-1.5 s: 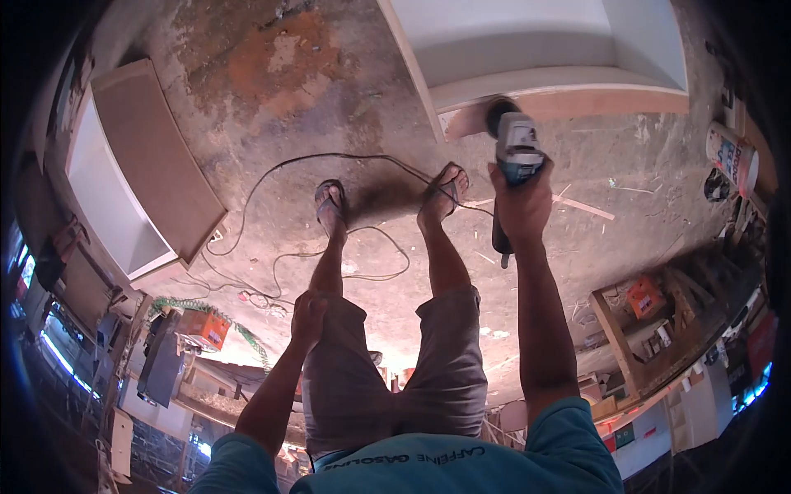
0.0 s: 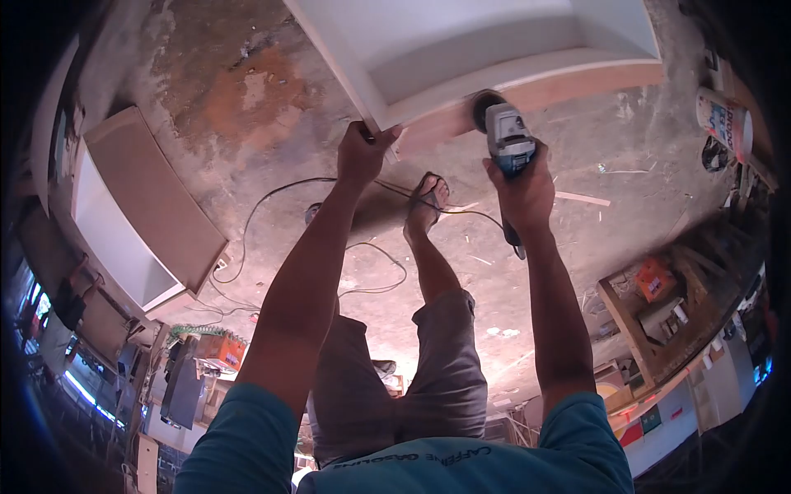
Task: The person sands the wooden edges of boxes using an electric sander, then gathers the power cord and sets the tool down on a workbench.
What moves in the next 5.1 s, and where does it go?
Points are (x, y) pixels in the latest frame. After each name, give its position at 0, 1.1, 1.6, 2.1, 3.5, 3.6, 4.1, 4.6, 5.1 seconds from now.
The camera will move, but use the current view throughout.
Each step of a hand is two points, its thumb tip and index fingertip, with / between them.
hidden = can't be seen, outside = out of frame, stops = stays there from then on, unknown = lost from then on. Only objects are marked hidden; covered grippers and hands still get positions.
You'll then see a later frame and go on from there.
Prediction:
blue and silver electric sander: (509, 141) (453, 157) (558, 112) (614, 96) (668, 97) (662, 94) (697, 151) (722, 248) hidden
black power cord: (319, 179) (319, 179) (319, 179) (319, 179) (319, 179) (319, 179) (319, 179) (632, 319) (572, 319)
left hand: (397, 130)/(373, 130) (338, 122)/(323, 118) (429, 107)/(400, 86) (465, 109)/(452, 86) (539, 93)/(481, 68) (542, 95)/(482, 66) (544, 114)/(513, 76) (624, 309)/(613, 297) (569, 379)/(556, 379)
right hand: (486, 163)/(526, 140) (447, 180)/(483, 143) (540, 128)/(574, 116) (604, 117)/(627, 105) (664, 111)/(676, 104) (659, 110)/(670, 99) (693, 140)/(697, 139) (746, 230)/(734, 220) unknown

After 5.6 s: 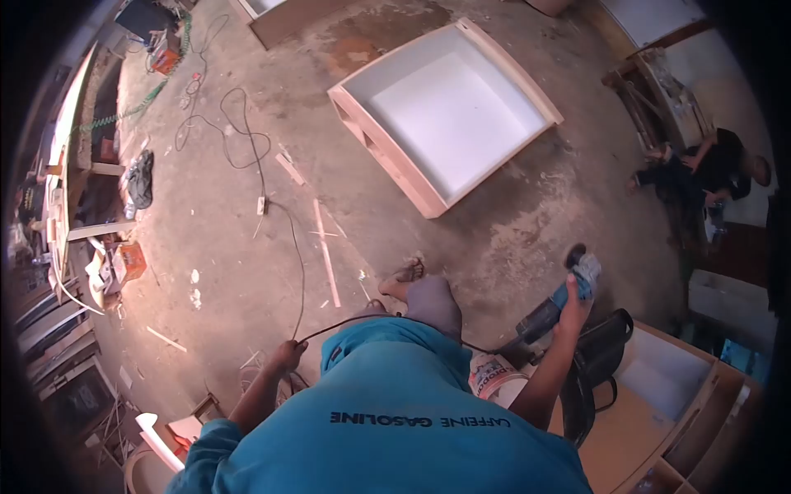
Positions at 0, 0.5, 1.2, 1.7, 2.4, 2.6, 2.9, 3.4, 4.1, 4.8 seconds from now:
blue and silver electric sander: (560, 300) (526, 226) (463, 222) (455, 220) (459, 222) (454, 223) (460, 220) (459, 216) (443, 207) (440, 204)
black power cord: (309, 337) (416, 317) (439, 339) (432, 348) (429, 346) (429, 344) (429, 345) (427, 345) (421, 339) (360, 339)
left hand: (305, 339)/(298, 352) (419, 305)/(415, 315) (446, 303)/(439, 301) (436, 313)/(432, 308) (434, 311)/(430, 307) (435, 310)/(430, 307) (434, 311)/(429, 308) (431, 310)/(426, 307) (424, 302)/(421, 298) (412, 289)/(409, 288)
right hand: (571, 275)/(581, 275) (513, 231)/(535, 214) (464, 234)/(471, 212) (454, 233)/(463, 214) (453, 233)/(468, 218) (451, 234)/(464, 217) (453, 231)/(469, 217) (450, 226)/(467, 214) (438, 219)/(453, 204) (434, 214)/(450, 200)

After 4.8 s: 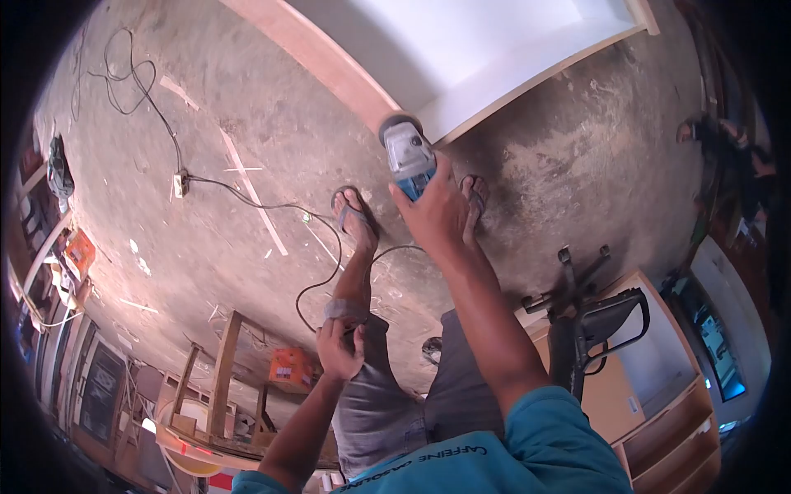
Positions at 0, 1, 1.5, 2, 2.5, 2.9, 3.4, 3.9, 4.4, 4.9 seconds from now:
blue and silver electric sander: (410, 162) (512, 211) (448, 199) (424, 167) (449, 191) (417, 177) (357, 74) (493, 156) (460, 177) (536, 126)
black power cord: (309, 325) (363, 170) (334, 280) (319, 337) (325, 335) (323, 340) (370, 322) (446, 294) (454, 280) (485, 264)
left hand: (357, 325)/(353, 320) (416, 188)/(434, 144) (386, 288)/(375, 255) (375, 338)/(368, 320) (373, 337)/(367, 322) (366, 341)/(360, 326) (347, 319)/(343, 309) (429, 258)/(409, 239) (433, 250)/(413, 234) (458, 233)/(441, 216)
right hand: (397, 187)/(436, 152) (489, 223)/(533, 209) (436, 223)/(474, 184) (410, 194)/(448, 161) (429, 212)/(474, 185) (400, 206)/(442, 174) (339, 99)/(389, 60) (489, 183)/(513, 136) (467, 204)/(481, 157) (532, 149)/(555, 114)

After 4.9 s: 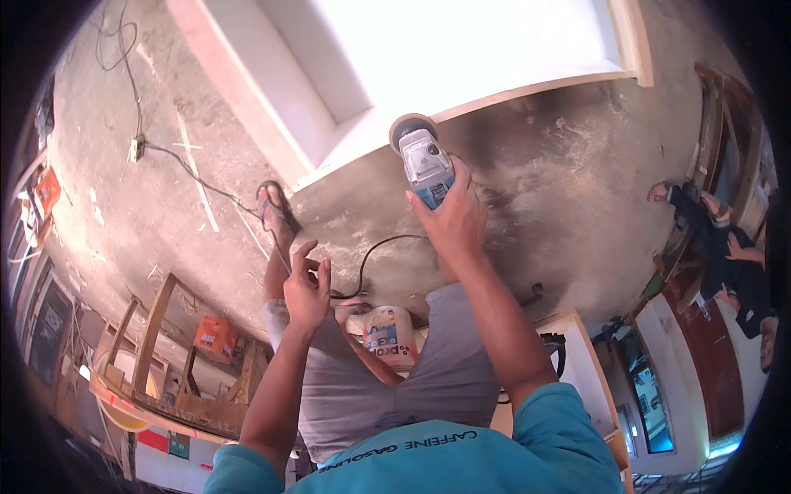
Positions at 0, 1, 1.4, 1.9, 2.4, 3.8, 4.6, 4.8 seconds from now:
blue and silver electric sander: (428, 168) (618, 108) (632, 106) (637, 104) (636, 107) (636, 100) (639, 96) (639, 93)
black power cord: (346, 296) (455, 255) (481, 244) (492, 248) (509, 233) (512, 236) (504, 243) (503, 241)
left hand: (326, 262)/(313, 242) (432, 208)/(412, 195) (465, 197)/(445, 186) (477, 199)/(456, 188) (502, 190)/(479, 175) (507, 197)/(486, 185) (498, 208)/(483, 195) (495, 205)/(479, 191)
right hand: (415, 193)/(457, 157) (607, 120)/(627, 115) (625, 114)/(641, 114) (629, 112)/(645, 112) (628, 116)/(644, 117) (629, 109)/(645, 109) (632, 103)/(647, 107) (632, 100)/(646, 104)

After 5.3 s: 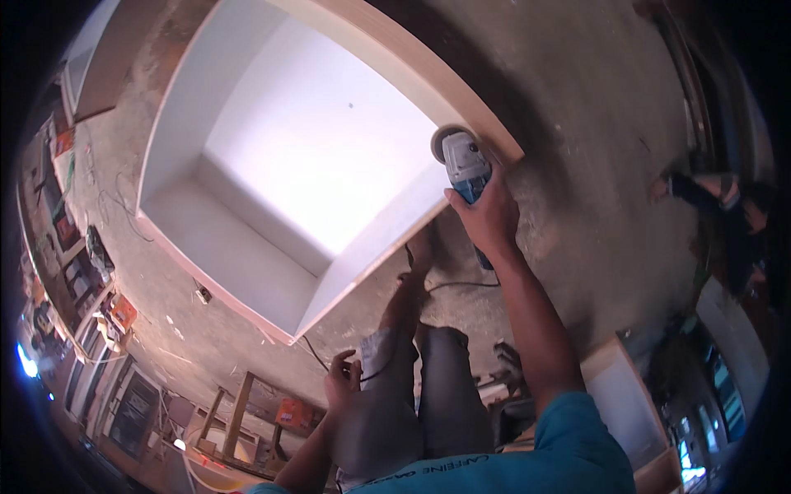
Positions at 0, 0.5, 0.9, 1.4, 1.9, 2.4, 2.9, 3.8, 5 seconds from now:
blue and silver electric sander: (467, 168) (458, 319) (348, 490) outside (181, 490) outside (221, 492) (115, 417) hidden
black power cord: (368, 377) (291, 388) (219, 462) outside (228, 487) (204, 392) (132, 385) (67, 397) hidden
left hand: (357, 361)/(351, 353) (334, 409)/(327, 402) outside/(350, 477) outside outside/(185, 487) outside (220, 489)/(222, 486) (120, 420)/(122, 415) unknown
right hand: (449, 192)/(488, 163) (438, 327)/(477, 278) outside/(341, 457) outside/(202, 474) (223, 493)/(227, 480) (119, 343)/(119, 330) (71, 373)/(69, 364) unknown

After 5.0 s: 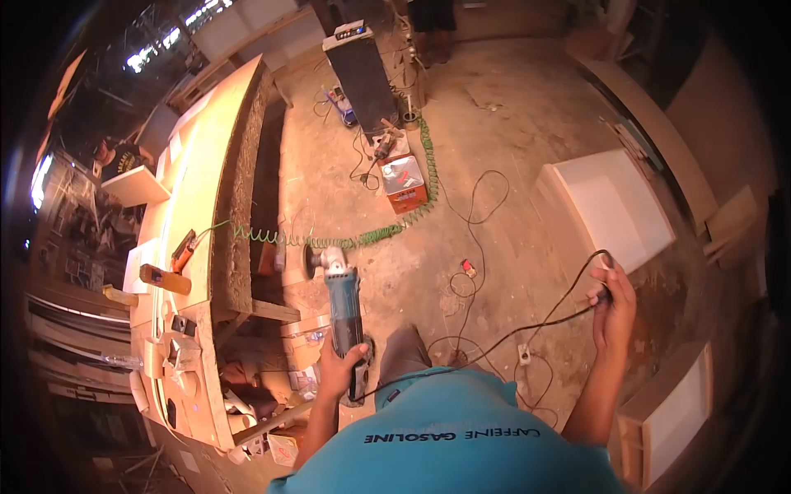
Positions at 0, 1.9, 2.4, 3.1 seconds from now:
left hand: (366, 345)/(351, 331) (419, 220)/(413, 203) (429, 321)/(441, 313) (517, 448)/(517, 443)
right hand: (611, 269)/(604, 256) (360, 319)/(371, 340) (367, 394)/(358, 396) (395, 478)/(388, 472)

